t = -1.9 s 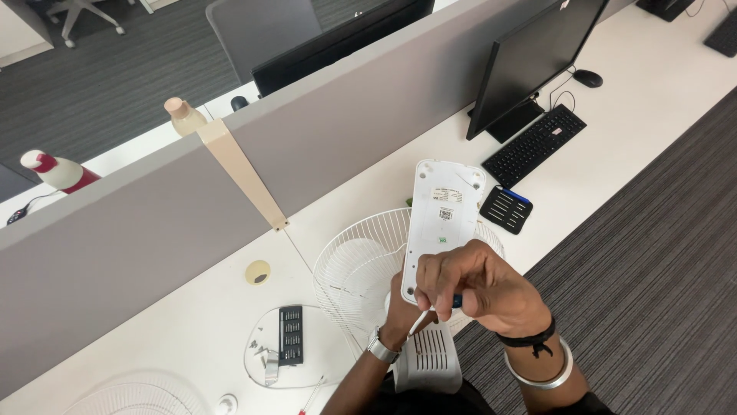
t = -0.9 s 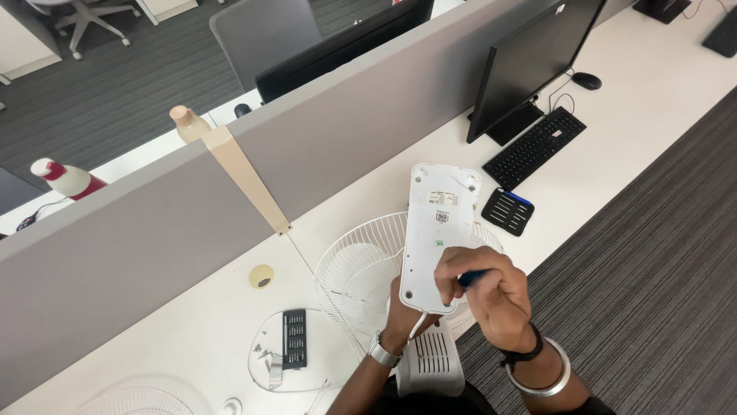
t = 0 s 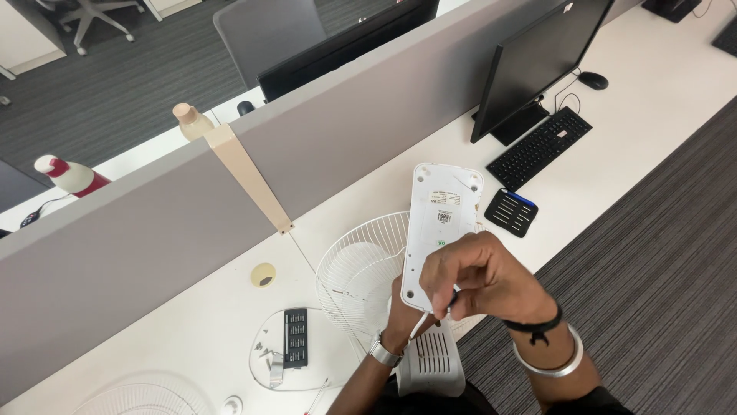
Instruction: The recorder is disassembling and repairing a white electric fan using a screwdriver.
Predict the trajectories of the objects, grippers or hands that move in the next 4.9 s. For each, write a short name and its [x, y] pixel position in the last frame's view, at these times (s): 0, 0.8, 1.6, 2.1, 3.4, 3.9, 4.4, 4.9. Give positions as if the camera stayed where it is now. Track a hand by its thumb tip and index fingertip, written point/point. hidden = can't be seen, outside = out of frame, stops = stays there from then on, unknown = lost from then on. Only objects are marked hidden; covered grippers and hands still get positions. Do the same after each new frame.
white electric fan: [426, 259] [428, 262] [406, 262] [427, 255] [425, 261] [425, 265] [421, 264] [417, 270]
blue-handled screwdriver: [454, 299] [485, 287] [350, 393] [277, 401] outside outside outside [341, 406]
left hand: [455, 297]/[443, 280] [457, 297]/[447, 283] [430, 289]/[426, 290] [450, 277]/[439, 262] outside/[209, 414] outside outside [293, 384]/[312, 388]
right hand: [459, 311]/[455, 308] [516, 256]/[469, 294] [446, 377]/[456, 381] [347, 406]/[357, 394] [437, 196]/[423, 189] [437, 199]/[421, 189] [436, 200]/[417, 193] [430, 209]/[416, 199]

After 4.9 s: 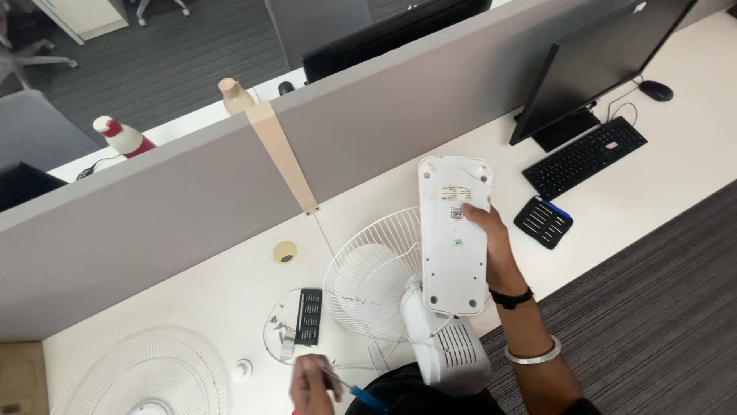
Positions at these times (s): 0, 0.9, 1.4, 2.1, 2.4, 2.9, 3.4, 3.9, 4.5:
white electric fan: [443, 267] [450, 273] [450, 268] [449, 269] [450, 270] [457, 257] [460, 254] [464, 257] [461, 248]
blue-handled screwdriver: [351, 390] [345, 364] [488, 339] [486, 328] [495, 327] [497, 315] [482, 277] [497, 224] [517, 213]
left hand: [306, 360]/[323, 367] [351, 358]/[362, 363] [490, 324]/[485, 320] [486, 316]/[482, 311] [493, 320]/[493, 313] [468, 312]/[500, 321] [484, 283]/[478, 276] [492, 268]/[483, 251] [473, 313]/[460, 232]
right hand: [467, 207]/[452, 195] [478, 212]/[463, 195] [479, 211]/[463, 192] [478, 213]/[465, 193] [479, 214]/[465, 194] [487, 210]/[474, 190] [482, 205]/[471, 184] [497, 214]/[484, 192] [493, 214]/[492, 201]

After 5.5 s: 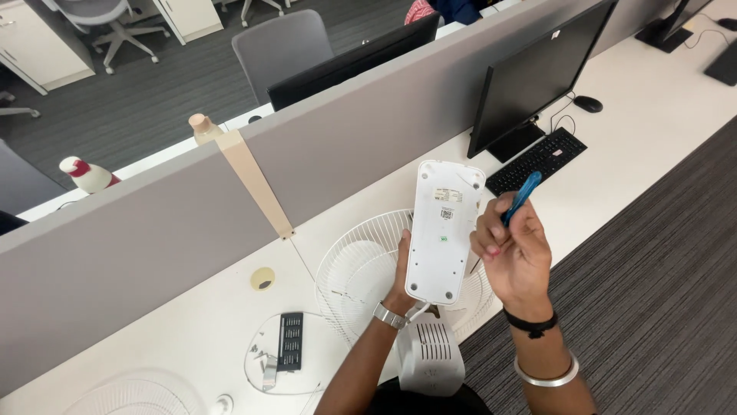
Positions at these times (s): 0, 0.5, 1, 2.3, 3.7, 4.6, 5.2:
white electric fan: [432, 262] [431, 260] [431, 260] [430, 257] [438, 270] [458, 284] [458, 283]
blue-handled screwdriver: [507, 217] [476, 244] [475, 248] hidden [460, 307] [502, 330] [501, 320]
left hand: [405, 231]/[442, 227] [408, 230]/[445, 229] [407, 231]/[443, 230] [411, 230]/[450, 229] [413, 234]/[455, 236] [439, 246]/[472, 244] [439, 243]/[471, 246]
right hand: [524, 206]/[501, 211] [488, 247]/[461, 231] [487, 255]/[462, 243] [465, 269]/[459, 286] [478, 332]/[472, 328] [535, 356]/[554, 352] [530, 352]/[513, 328]

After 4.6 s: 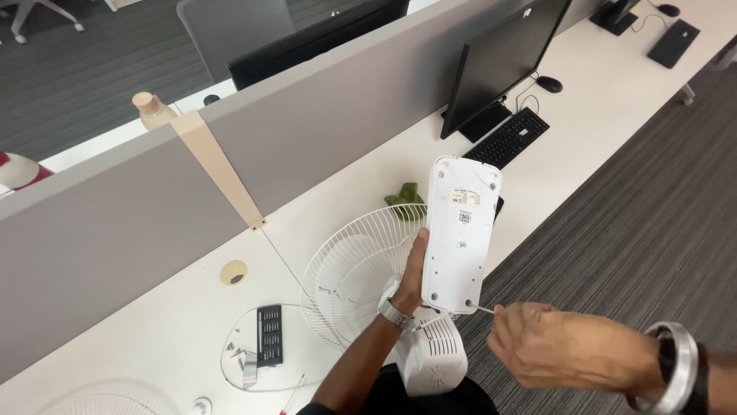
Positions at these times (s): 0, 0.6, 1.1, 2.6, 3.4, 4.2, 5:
white electric fan: [443, 267] [443, 266] [434, 265] [434, 266] [401, 258] [381, 242] [380, 241]
blue-handled screwdriver: [492, 311] [492, 302] [485, 302] [469, 292] [433, 266] [406, 238] [399, 236]
left hand: [424, 230]/[455, 227] [423, 227]/[453, 228] [413, 226]/[444, 221] [413, 229]/[444, 226] [379, 222]/[409, 219] [384, 228]/[379, 214] [388, 229]/[375, 215]
right hand: [525, 334]/[543, 329] [521, 331]/[505, 309] [523, 333]/[508, 308] [496, 309]/[493, 305] [452, 275]/[445, 266] [416, 241]/[415, 241] [412, 243]/[413, 237]

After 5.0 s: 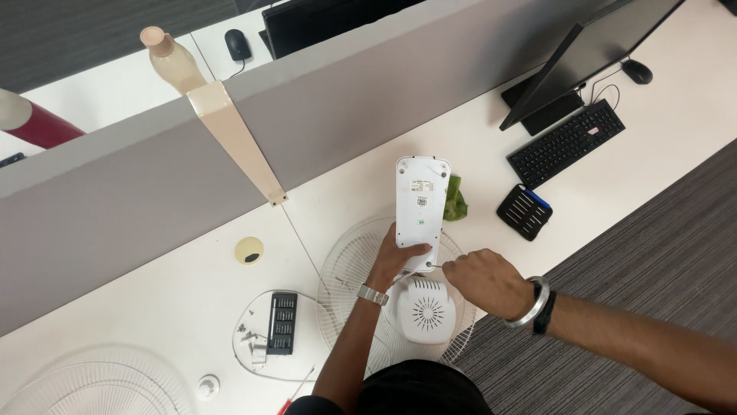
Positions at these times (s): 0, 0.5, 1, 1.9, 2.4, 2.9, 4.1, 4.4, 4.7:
right hand: [458, 279]/[461, 272] [456, 282]/[460, 279] [454, 275]/[458, 270] [484, 269]/[488, 266] [456, 267]/[457, 243] [453, 259]/[469, 271] [455, 266]/[464, 266] [471, 278]/[472, 270] [463, 265]/[463, 270]

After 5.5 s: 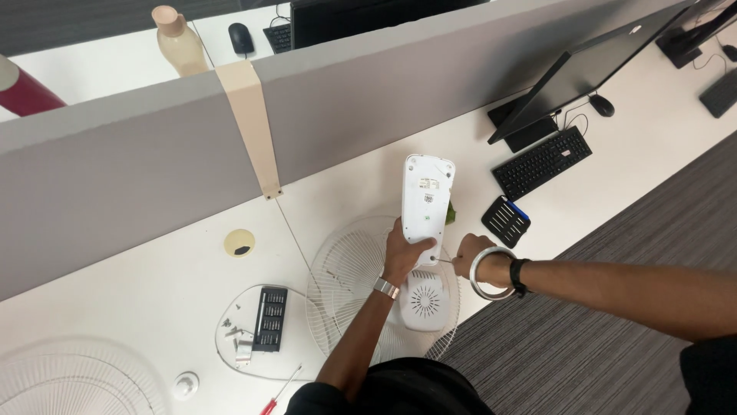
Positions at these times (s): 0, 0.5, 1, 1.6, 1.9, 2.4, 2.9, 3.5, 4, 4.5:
blue-handled screwdriver: [450, 261] [441, 263] [448, 258] [443, 263] [451, 268] [450, 259] [447, 238] hidden hidden hidden
left hand: [434, 241]/[415, 218] [430, 244]/[411, 223] [435, 241]/[416, 219] [434, 245]/[411, 221] [435, 247]/[414, 222] [421, 234]/[398, 216] [417, 257]/[398, 241] [261, 319]/[259, 310] [238, 341]/[234, 332] [236, 318]/[242, 312]
right hand: [454, 265]/[465, 275] [465, 273]/[470, 267] [452, 256]/[458, 264] [458, 271]/[461, 258] [468, 277]/[473, 278] [438, 266]/[445, 275] [431, 227]/[438, 233] [424, 244]/[425, 239] [427, 242]/[428, 237] [428, 245]/[424, 232]

